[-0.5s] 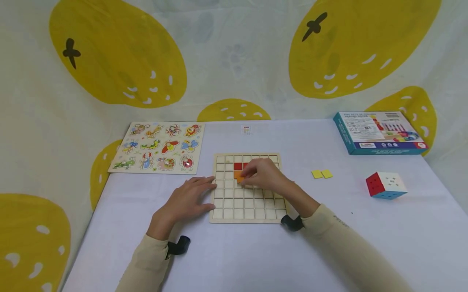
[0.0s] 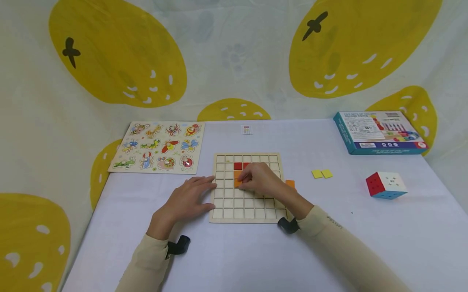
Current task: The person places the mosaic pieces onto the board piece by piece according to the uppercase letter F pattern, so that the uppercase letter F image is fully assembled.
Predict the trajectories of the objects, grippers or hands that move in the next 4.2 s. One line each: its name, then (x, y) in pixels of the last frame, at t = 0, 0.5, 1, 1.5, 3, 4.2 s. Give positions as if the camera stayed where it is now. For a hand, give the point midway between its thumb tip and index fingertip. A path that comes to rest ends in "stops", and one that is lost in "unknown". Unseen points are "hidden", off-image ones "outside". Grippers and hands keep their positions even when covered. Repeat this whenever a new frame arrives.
right hand: (243, 187) (243, 187) (243, 187) (244, 187) (297, 182) (297, 188)

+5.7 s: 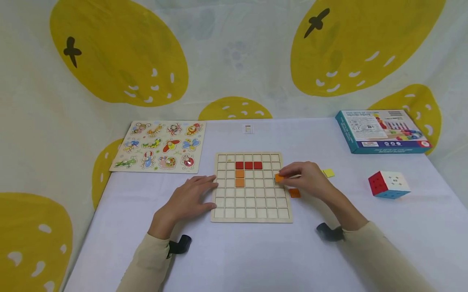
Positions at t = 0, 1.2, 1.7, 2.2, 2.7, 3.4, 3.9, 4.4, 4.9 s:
orange square tile: (279, 178) (240, 191) stops
right hand: (284, 180) (245, 195) (244, 195) (245, 195) (247, 196) (289, 188) (300, 196) stops

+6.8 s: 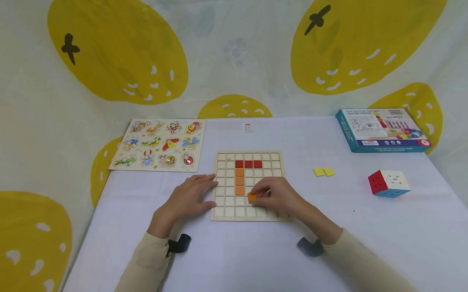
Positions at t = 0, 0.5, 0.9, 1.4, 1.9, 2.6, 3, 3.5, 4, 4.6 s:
orange square tile: (252, 198) (244, 201) (241, 201) stops
right hand: (256, 201) (248, 204) (246, 205) (244, 205) (244, 204) (248, 203) (278, 176) (314, 163) (325, 170) (324, 174)

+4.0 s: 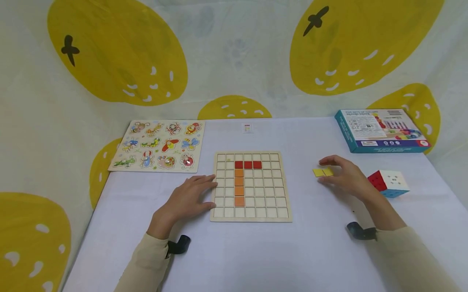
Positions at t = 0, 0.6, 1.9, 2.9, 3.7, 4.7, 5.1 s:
yellow square tile: (318, 172) (319, 172) (318, 163) (270, 179) (250, 182) stops
right hand: (324, 171) (323, 174) (324, 165) (275, 181) (255, 184) (255, 186) (274, 178)

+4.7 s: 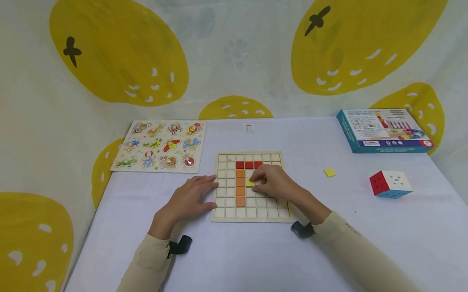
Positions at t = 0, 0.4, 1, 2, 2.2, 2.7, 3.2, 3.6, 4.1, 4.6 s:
yellow square tile: (330, 172) (330, 172) (330, 172) (328, 170) (330, 169) (325, 169) (316, 170) (295, 174) (273, 178) (263, 182)
right hand: (256, 186) (275, 179) (327, 171) (333, 171) (334, 170) (330, 170) (321, 171) (301, 175) (278, 180) (270, 183)

